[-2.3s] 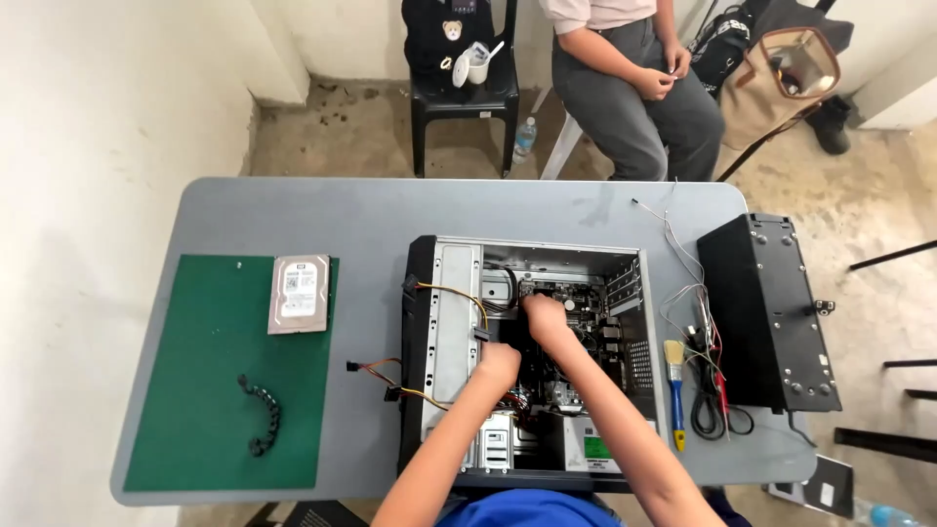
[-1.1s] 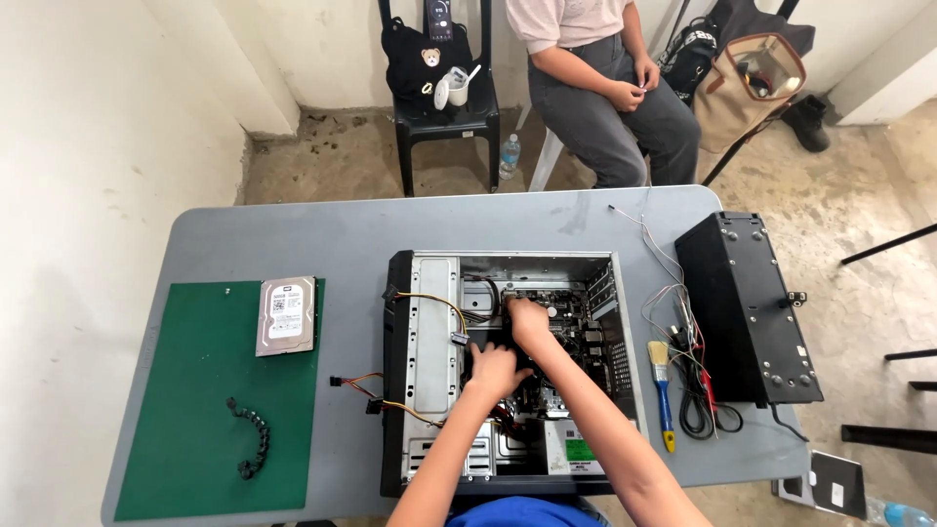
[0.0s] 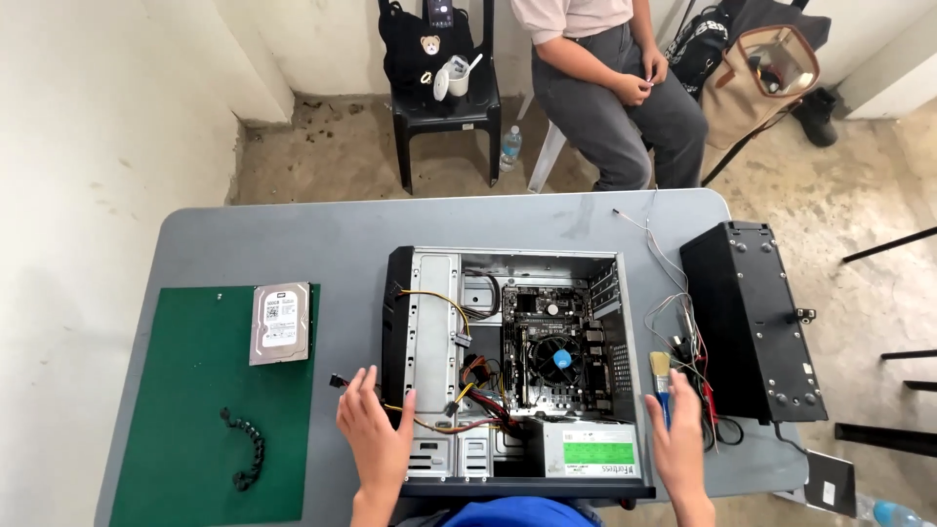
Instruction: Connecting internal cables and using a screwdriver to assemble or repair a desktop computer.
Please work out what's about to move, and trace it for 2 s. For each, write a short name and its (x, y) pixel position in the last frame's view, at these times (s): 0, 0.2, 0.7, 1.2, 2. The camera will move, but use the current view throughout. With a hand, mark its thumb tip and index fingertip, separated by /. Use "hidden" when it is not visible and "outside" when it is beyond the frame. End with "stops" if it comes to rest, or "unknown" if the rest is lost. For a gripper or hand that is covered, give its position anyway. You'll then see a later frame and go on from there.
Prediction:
open desktop computer case: (512, 369) (518, 366) (516, 357) (531, 343) (529, 362)
left hand: (411, 394)/(375, 371) (409, 389)/(374, 366) (402, 396)/(360, 382) (300, 435)/(287, 428) (250, 442)/(243, 448)
right hand: (651, 395)/(674, 368) (653, 391)/(631, 385) (629, 396)/(651, 427) (622, 397)/(635, 420) (640, 406)/(641, 417)

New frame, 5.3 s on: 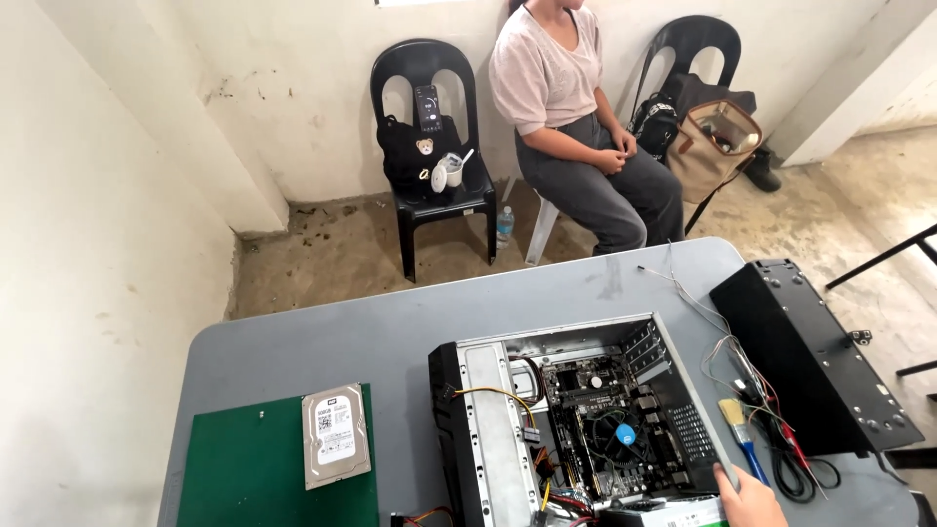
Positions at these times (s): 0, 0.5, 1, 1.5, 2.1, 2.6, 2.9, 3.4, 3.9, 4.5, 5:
open desktop computer case: (578, 439) (578, 439) (578, 439) (578, 439) (578, 439) (578, 439) (578, 439) (578, 439) (578, 439) (563, 432) (553, 445)
silver hard disk drive: (335, 435) (335, 435) (335, 435) (335, 435) (335, 435) (335, 435) (340, 426) (368, 439) (695, 509) outside outside
right hand: (716, 461)/(713, 482) (706, 468)/(708, 471) (715, 468)/(721, 465) outside outside outside outside outside outside/(679, 475) outside outside/(864, 502)

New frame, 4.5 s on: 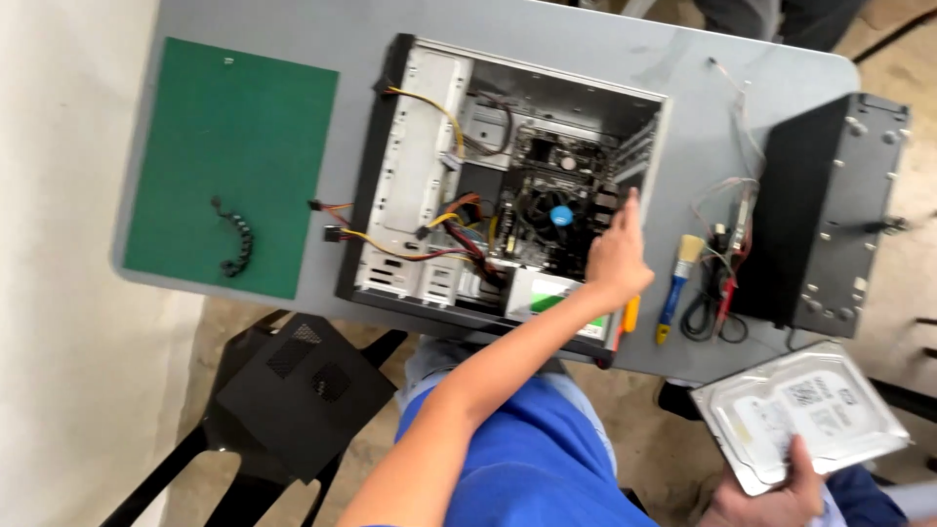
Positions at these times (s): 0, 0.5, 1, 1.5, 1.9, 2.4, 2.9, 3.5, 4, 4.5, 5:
open desktop computer case: (505, 202) (478, 201) (443, 183) (416, 211) stops
silver hard disk drive: (798, 416) (698, 367) (618, 346) (552, 368) (564, 366) (533, 309) (478, 200) (466, 180) (486, 153) (486, 165) (485, 155)
multicolored ribbon wire bundle: (501, 126) (501, 126) (501, 126) (501, 126) (480, 191) (378, 203) (351, 219) stops
left hand: (642, 269)/(632, 189) (574, 314)/(606, 253) (457, 323)/(511, 293) (486, 213)/(470, 187) (467, 173)/(466, 189) (362, 218)/(395, 202) (325, 218)/(331, 232) (332, 222)/(335, 233) stops
right hand: (799, 440)/(826, 423) (707, 381)/(724, 355) (631, 358)/(659, 324) (568, 381)/(598, 350) (576, 375)/(605, 345) (551, 319)/(580, 282) (486, 213)/(501, 184) (473, 201)/(487, 176) (488, 158)/(501, 144) (484, 183)/(500, 157) (484, 161)/(495, 162)

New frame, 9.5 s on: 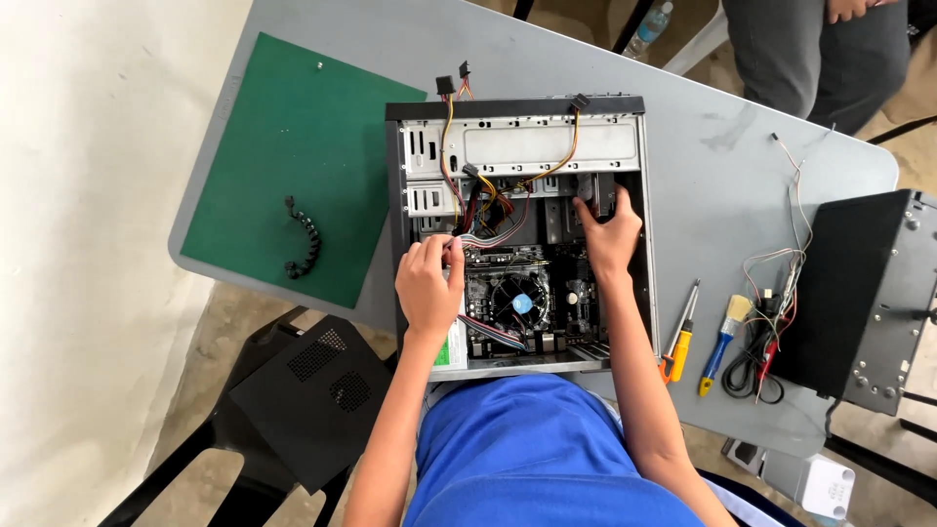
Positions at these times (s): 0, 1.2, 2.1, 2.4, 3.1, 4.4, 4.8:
small silver screw: (319, 64) hidden (487, 199) (569, 246) (569, 270) (645, 166) (632, 157)
left hand: (458, 241)/(456, 250) (321, 72)/(325, 76) (491, 213)/(506, 206) (559, 255)/(563, 243) (532, 252)/(535, 257) (575, 246)/(585, 241) (590, 192)/(602, 216)
right hand: (580, 198)/(604, 183) (595, 337)/(584, 328) (576, 273)/(582, 254) (567, 255)/(575, 240) (585, 255)/(574, 259) (647, 172)/(645, 168) (634, 156)/(634, 154)

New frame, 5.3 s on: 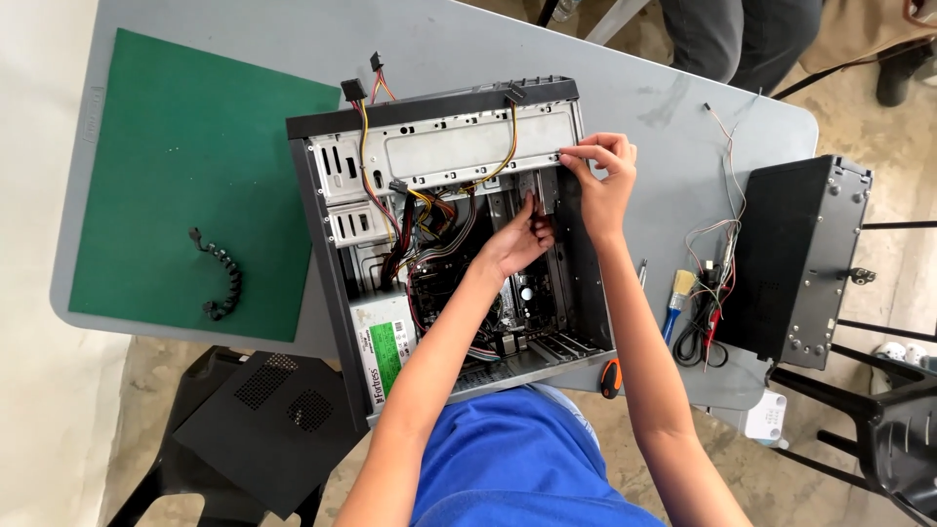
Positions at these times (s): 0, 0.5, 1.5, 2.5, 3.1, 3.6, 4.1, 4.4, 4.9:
small silver screw: (559, 154) (552, 154) hidden (551, 258) (570, 192) (575, 100) (549, 98) stops
left hand: (531, 190)/(540, 210) (533, 191)/(541, 210) (530, 189)/(543, 210) (518, 223)/(574, 249) (511, 176)/(526, 210) (532, 182)/(524, 188) (534, 198)/(521, 195) stops
right hand: (559, 153)/(563, 150) (551, 154)/(556, 149) (549, 157)/(584, 98) (564, 260)/(548, 260) (575, 193)/(573, 192) (572, 107)/(585, 88) (551, 99)/(581, 71) stops

